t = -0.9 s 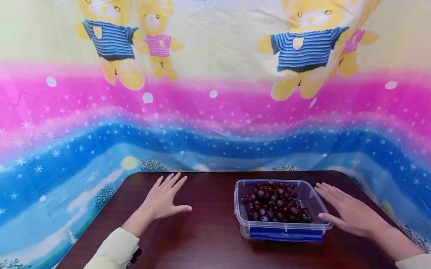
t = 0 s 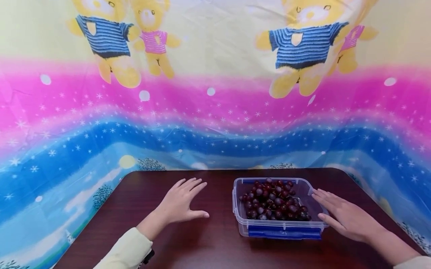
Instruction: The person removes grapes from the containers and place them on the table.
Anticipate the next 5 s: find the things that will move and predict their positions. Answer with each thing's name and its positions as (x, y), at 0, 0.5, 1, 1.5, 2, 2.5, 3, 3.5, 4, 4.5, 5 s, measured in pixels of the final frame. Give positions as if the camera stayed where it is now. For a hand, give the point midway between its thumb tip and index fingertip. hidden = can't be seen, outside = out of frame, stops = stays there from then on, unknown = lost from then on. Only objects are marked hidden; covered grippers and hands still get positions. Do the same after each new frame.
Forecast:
left hand: (209, 200) (223, 204) (240, 201) (255, 198) (267, 192) (275, 191) (274, 192) (274, 193) stops

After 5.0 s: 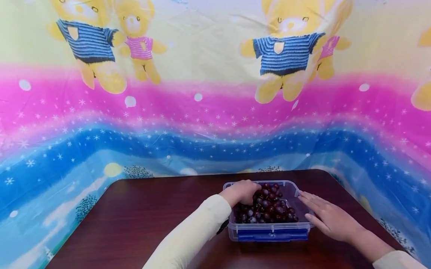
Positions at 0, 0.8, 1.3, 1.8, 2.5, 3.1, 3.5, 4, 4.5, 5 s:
bunch of dark red grapes: (260, 195) (260, 195) (260, 192) (259, 189) (260, 187) (261, 186) (258, 184) (250, 181) (240, 177) (228, 174)
left hand: (260, 197) (260, 197) (260, 193) (262, 190) (262, 185) (262, 182) (262, 177) (255, 173) (245, 168) (232, 165)

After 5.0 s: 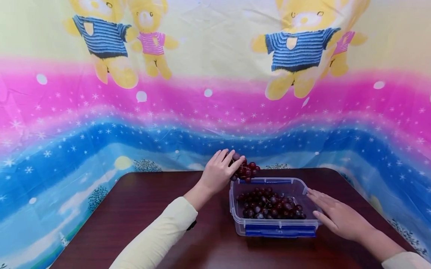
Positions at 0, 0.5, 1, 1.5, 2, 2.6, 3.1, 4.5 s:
bunch of dark red grapes: (238, 170) (225, 165) (213, 166) (207, 172) (207, 175) (207, 180) (206, 183) (207, 187)
left hand: (241, 161) (228, 157) (217, 160) (213, 166) (213, 171) (211, 178) (210, 181) (213, 190)

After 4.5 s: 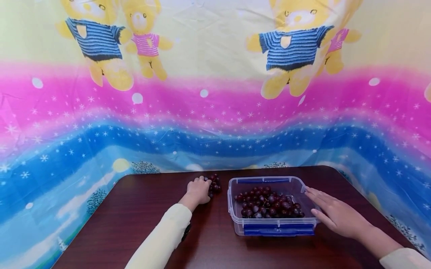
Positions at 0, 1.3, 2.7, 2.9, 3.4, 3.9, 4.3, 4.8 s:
left hand: (212, 190) (216, 182) (266, 192) (271, 196) (276, 202) (278, 207) (280, 209) (276, 209)

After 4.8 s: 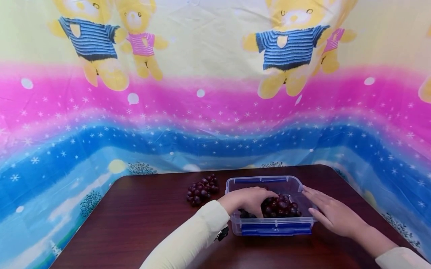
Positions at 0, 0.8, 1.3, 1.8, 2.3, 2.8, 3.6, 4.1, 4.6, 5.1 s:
bunch of dark red grapes: (270, 207) (270, 207) (270, 206) (270, 205) (271, 201) (271, 199) (268, 193) (266, 188) (256, 179) (234, 171)
left hand: (273, 209) (273, 208) (271, 206) (272, 204) (273, 194) (275, 189) (274, 183) (270, 175) (260, 167) (239, 158)

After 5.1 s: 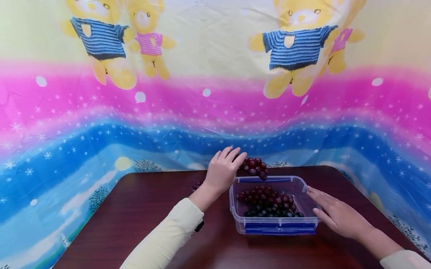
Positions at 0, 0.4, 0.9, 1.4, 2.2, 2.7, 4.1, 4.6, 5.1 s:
bunch of dark red grapes: (239, 170) (220, 164) (200, 162) (184, 165) (171, 171) (169, 177) (171, 186) stops
left hand: (244, 157) (221, 151) (201, 153) (185, 155) (174, 167) (172, 173) (173, 183) stops

